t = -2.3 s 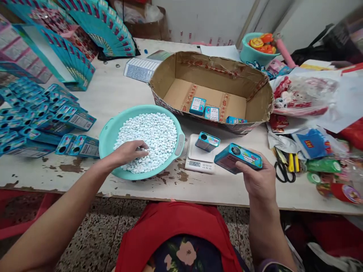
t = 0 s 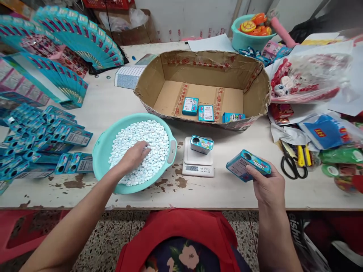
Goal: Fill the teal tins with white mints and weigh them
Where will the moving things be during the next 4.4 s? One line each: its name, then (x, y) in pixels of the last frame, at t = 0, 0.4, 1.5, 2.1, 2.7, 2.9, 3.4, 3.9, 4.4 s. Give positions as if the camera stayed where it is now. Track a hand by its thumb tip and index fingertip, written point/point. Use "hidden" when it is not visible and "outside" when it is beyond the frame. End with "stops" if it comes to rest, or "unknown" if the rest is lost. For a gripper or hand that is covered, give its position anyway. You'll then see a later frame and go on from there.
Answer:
teal mint tin: (248, 166) (247, 166) (247, 167) (247, 166) (245, 166) (244, 166) (247, 166) (245, 166) (235, 163)
left hand: (150, 149)/(148, 148) (129, 137)/(132, 143) (204, 138)/(197, 139) (200, 113)/(195, 121) (200, 113)/(197, 121) (199, 115)/(197, 121) (159, 111)/(162, 119) (157, 135)/(157, 136) (191, 144)/(196, 134)
right hand: (247, 166)/(255, 158) (246, 166)/(254, 158) (247, 166)/(253, 158) (247, 166)/(254, 158) (245, 165)/(251, 158) (244, 164)/(250, 157) (246, 164)/(253, 157) (244, 165)/(251, 158) (235, 165)/(241, 156)

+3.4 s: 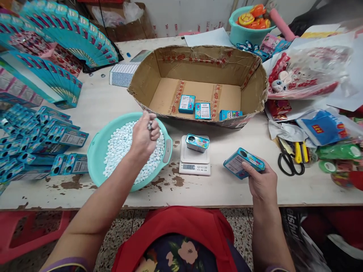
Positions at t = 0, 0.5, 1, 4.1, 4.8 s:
teal mint tin: (243, 164) (241, 164) (232, 162) hidden (235, 172)
left hand: (152, 109)/(155, 117) (152, 134)/(152, 135) (187, 143)/(192, 133) (107, 165)/(108, 167) (161, 145)/(162, 144)
right hand: (242, 163)/(249, 155) (240, 163)/(248, 155) (231, 163)/(237, 154) unknown

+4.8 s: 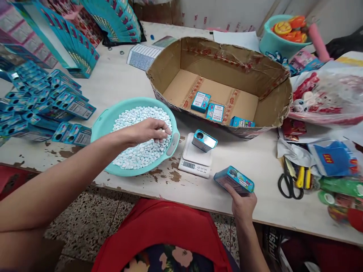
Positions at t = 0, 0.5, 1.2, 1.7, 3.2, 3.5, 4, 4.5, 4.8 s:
left hand: (170, 137)/(170, 137) (197, 135)/(204, 138) (156, 133)/(156, 131) (144, 132)/(142, 129) (149, 136)/(148, 135) (172, 130)/(170, 133) (200, 132)/(206, 135) (176, 125)/(178, 127) (179, 126)/(181, 129)
right hand: (225, 184)/(233, 179) (229, 184)/(236, 181) (229, 182)/(236, 179) stops

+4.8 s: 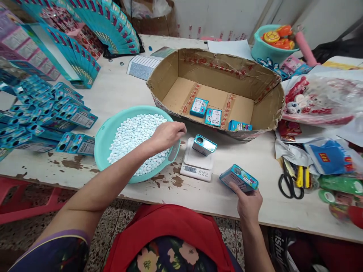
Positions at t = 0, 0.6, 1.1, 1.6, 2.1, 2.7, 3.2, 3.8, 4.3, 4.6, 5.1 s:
teal mint tin: (204, 145) (204, 145) (204, 145) (204, 145) (204, 145) (125, 103) (93, 119) stops
teal mint tin: (239, 180) (236, 180) (239, 181) (238, 181) (240, 182) (211, 155) (204, 149) (204, 149) (204, 149) (210, 153) (176, 140)
teal mint tin: (214, 117) (214, 117) (214, 117) (214, 117) (214, 117) (214, 117) (214, 117) (215, 117) (238, 170) (224, 178) (224, 178)
left hand: (179, 132)/(181, 134) (150, 137)/(147, 137) (196, 137)/(199, 141) (193, 130)/(196, 132) (191, 135)/(193, 133) (126, 110)/(114, 96) (97, 115)/(86, 117) (139, 121)/(139, 115) (189, 155)/(194, 142) (198, 155)/(207, 148) (141, 130)/(150, 129)
right hand: (231, 182)/(239, 177) (229, 181)/(237, 177) (232, 183)/(239, 178) (232, 182)/(239, 178) (232, 183)/(240, 178) (205, 159)/(214, 152) (217, 116)/(216, 109) (211, 104)/(221, 109) (241, 173)/(255, 167) (224, 175)/(254, 164) (175, 146)/(173, 136)

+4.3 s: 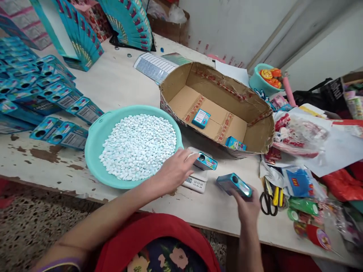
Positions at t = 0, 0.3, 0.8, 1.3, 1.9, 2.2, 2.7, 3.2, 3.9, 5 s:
teal mint tin: (205, 162) (209, 167) (182, 150) (187, 147) (202, 160) (203, 163) (203, 164) (203, 164) (177, 147) (205, 162)
teal mint tin: (234, 187) (228, 196) stops
left hand: (192, 167)/(200, 155) (201, 167)/(210, 162) (149, 133)/(160, 134) (160, 136)/(165, 136) (146, 132)/(148, 134) (150, 141)/(152, 140) (157, 143)/(158, 141) (198, 150)/(198, 142) (154, 132)/(164, 132) (148, 141)/(150, 139)
right hand: (234, 189)/(245, 185) (220, 190)/(249, 183) (183, 156)/(183, 146) (187, 156)/(191, 145) (199, 165)/(205, 159) (200, 169)/(211, 159) (228, 191)/(238, 186) (217, 186)/(232, 177) (180, 149)/(177, 140) (217, 176)/(227, 168)

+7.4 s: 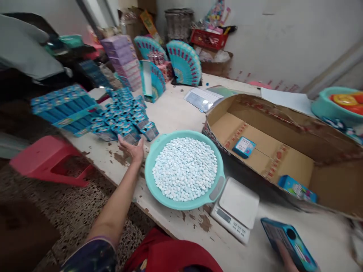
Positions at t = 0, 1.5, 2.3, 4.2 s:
teal mint tin: (288, 243) (220, 190) (199, 169) (216, 176)
left hand: (144, 138)/(120, 133) (190, 146)/(188, 148) (185, 119)/(186, 130) (191, 148)/(186, 152)
right hand: (276, 235)/(289, 241) (209, 167)/(216, 156) (188, 160)/(194, 150) (205, 163)/(213, 150)

